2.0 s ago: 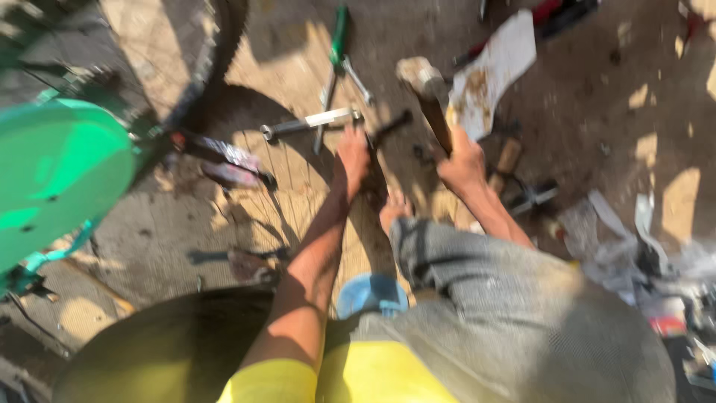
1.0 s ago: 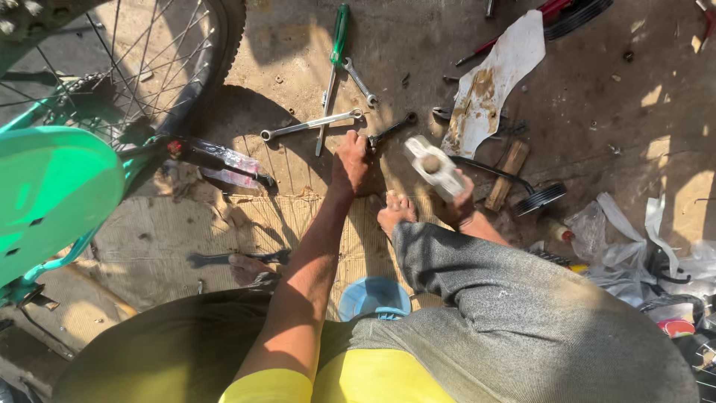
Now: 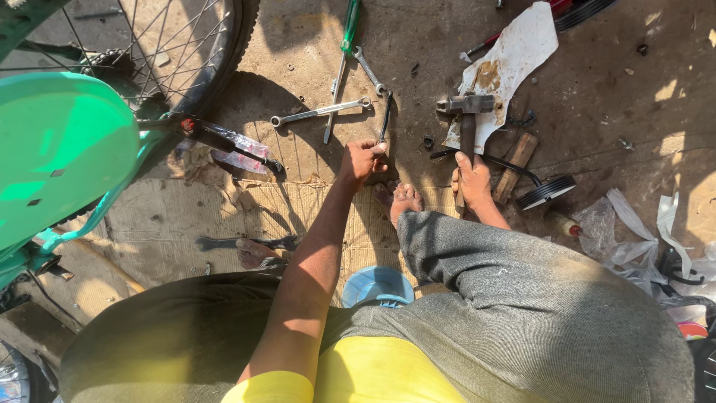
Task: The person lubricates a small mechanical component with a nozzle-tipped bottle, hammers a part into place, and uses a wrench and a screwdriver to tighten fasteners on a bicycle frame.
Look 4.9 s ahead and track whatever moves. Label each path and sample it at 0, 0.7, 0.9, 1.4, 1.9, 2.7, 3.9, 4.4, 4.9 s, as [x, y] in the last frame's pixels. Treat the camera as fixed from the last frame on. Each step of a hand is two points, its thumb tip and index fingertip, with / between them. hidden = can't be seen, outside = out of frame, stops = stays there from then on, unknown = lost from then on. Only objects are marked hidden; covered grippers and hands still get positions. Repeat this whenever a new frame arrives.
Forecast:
wooden-handled hammer: [467, 137] [440, 122] [463, 154] [427, 113] [442, 135] [440, 125] [458, 147] [467, 138] [455, 127]
black bicycle crank arm: [384, 125] [377, 123] [379, 126] [379, 117] [388, 121] [393, 125] [390, 121] [389, 122] [286, 147]
left hand: [385, 146]/[385, 150] [370, 145]/[360, 142] [368, 147]/[360, 146] [367, 143]/[360, 140] [377, 140]/[367, 134] [387, 150]/[378, 143] [379, 140]/[371, 135] [375, 153]/[390, 146] [272, 186]/[286, 157]
right hand: [458, 156]/[457, 162] [433, 162]/[448, 141] [441, 158]/[446, 139] [424, 140]/[431, 116] [437, 155]/[443, 146] [440, 155]/[450, 147] [450, 161]/[453, 170] [460, 154]/[464, 166] [450, 154]/[459, 153]

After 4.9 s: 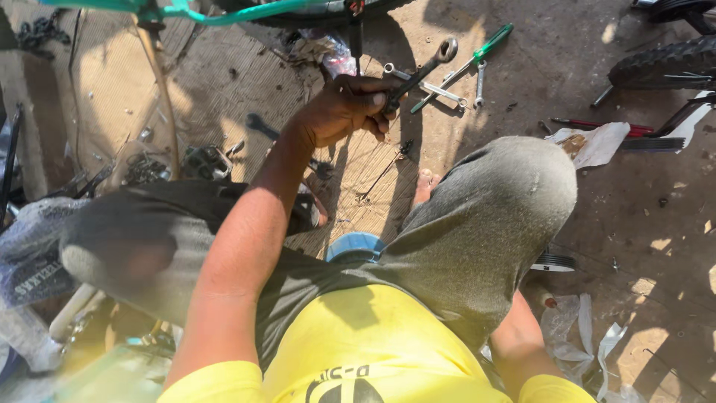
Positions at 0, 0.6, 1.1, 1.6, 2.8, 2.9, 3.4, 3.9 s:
wooden-handled hammer: [487, 167] [489, 146] [380, 164] [283, 180] [276, 169] stops
black bicycle crank arm: [412, 81] [283, 79] [86, 176] outside [184, 115] [178, 113] [164, 101] [170, 105]
left hand: [379, 101]/[398, 90] [270, 108]/[273, 84] outside outside [135, 136]/[125, 124] [122, 135]/[119, 123] [147, 114]/[152, 106] [145, 110]/[154, 104]
right hand: [459, 189]/[464, 194] [491, 193]/[503, 188] [496, 131]/[527, 91] [300, 192]/[306, 178] [175, 120]/[189, 125] [178, 123]/[187, 120] [157, 110]/[154, 102] [159, 111]/[172, 103]

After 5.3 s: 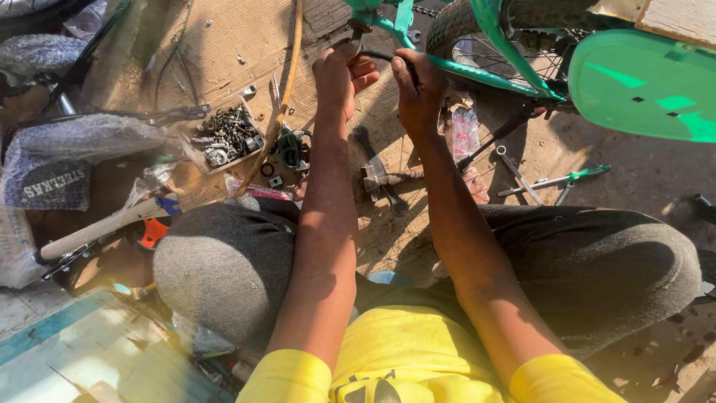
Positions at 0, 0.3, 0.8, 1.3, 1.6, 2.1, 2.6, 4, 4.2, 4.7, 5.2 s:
black bicycle crank arm: [379, 56] [380, 88] [382, 84] [341, 62] [342, 70] [327, 48] [352, 49] [361, 44] [364, 57] [368, 56] [372, 56]
left hand: [351, 55]/[358, 58] [368, 65]/[364, 64] [373, 72]/[367, 72] [350, 71]/[341, 68] [338, 71]/[345, 71] [342, 42]/[336, 45] [366, 46]/[357, 32] [341, 41]/[338, 42] [338, 38]/[338, 31] [365, 59]/[352, 52] [358, 58]/[348, 47]
right hand: [394, 69]/[394, 63] [401, 88]/[395, 87] [398, 91]/[394, 89] [385, 105]/[386, 101] [387, 107]/[384, 106] [378, 109]/[382, 98] [363, 65]/[367, 46] [360, 118]/[357, 114] [344, 163]/[346, 157] [385, 96]/[385, 79] [390, 66]/[398, 55]

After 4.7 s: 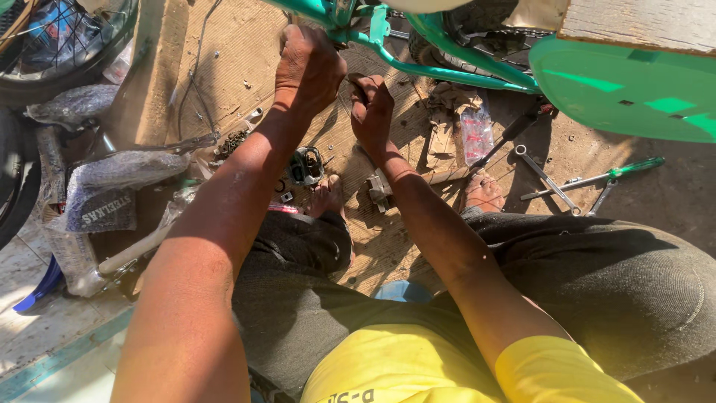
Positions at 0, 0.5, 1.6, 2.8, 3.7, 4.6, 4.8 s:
wooden-handled hammer: [389, 189] [389, 189] [389, 189] [384, 134] [357, 146] [357, 150] [367, 160]
black bicycle crank arm: [333, 62] [337, 60] [329, 64] [318, 71] [308, 62] [315, 60] [320, 62]
left hand: [328, 66]/[313, 62] [323, 66]/[310, 57] [310, 61]/[309, 56] [303, 6]/[320, 26] [296, 23]/[306, 32] [296, 35]/[302, 28] [297, 36]/[302, 32]
right hand: [359, 98]/[355, 81] [351, 70]/[357, 57] [345, 105]/[347, 72] [365, 129]/[377, 128] [341, 154]/[350, 146] [348, 148]/[354, 153] [368, 101]/[379, 101]

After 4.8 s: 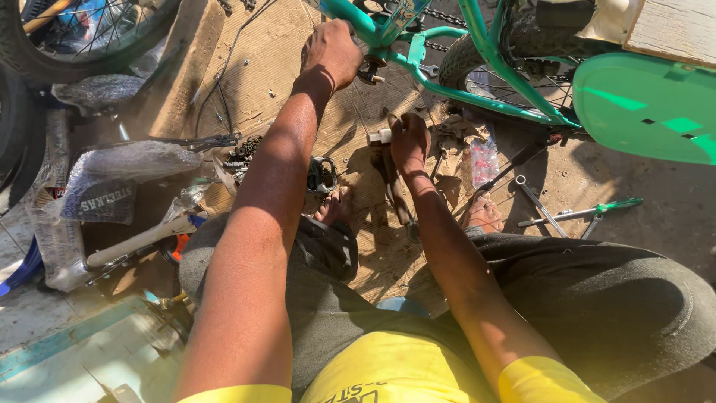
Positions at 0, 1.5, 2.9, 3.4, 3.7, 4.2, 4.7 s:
wooden-handled hammer: [390, 168] [390, 168] [411, 128] [386, 149] [468, 131] [395, 148] [414, 189]
black bicycle crank arm: [364, 73] [367, 77] [356, 80] [360, 91] [362, 74] [364, 69] [376, 73]
left hand: [349, 46]/[352, 44] [349, 46]/[352, 42] [345, 49]/[350, 52] [351, 59]/[352, 58] [346, 59]/[350, 58] [347, 56]/[347, 56] [371, 53]/[380, 65]
right hand: [395, 117]/[404, 119] [380, 80]/[381, 77] [393, 133]/[403, 131] [366, 155]/[375, 154] [427, 135]/[450, 117] [378, 165]/[384, 167] [404, 201]/[404, 200]

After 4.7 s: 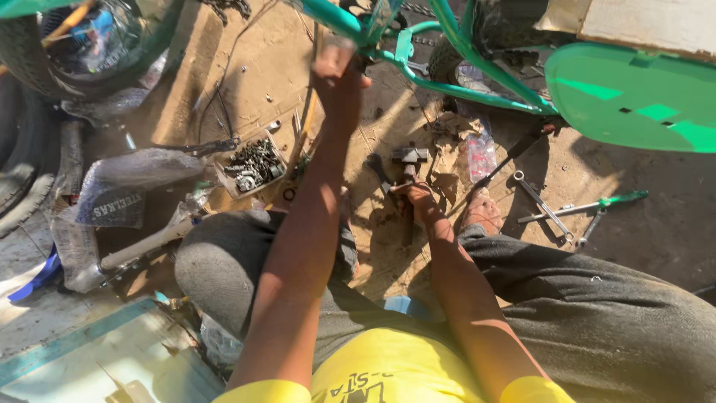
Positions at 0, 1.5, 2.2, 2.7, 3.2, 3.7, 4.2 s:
wooden-handled hammer: [408, 181] [399, 162] [377, 121] [389, 174] [382, 155] stops
black bicycle crank arm: [356, 67] [318, 77] [334, 87] [327, 65] [327, 46] hidden hidden
left hand: [348, 47]/[359, 59] [284, 56]/[289, 51] [295, 64]/[299, 61] [325, 56]/[333, 58] [309, 30]/[330, 45] [315, 24]/[332, 37] [387, 42]/[397, 53]
right hand: [399, 193]/[398, 193] [386, 170]/[389, 166] [343, 134]/[351, 135] [383, 193]/[394, 181] [436, 206]/[450, 189] outside [407, 385]/[413, 373]

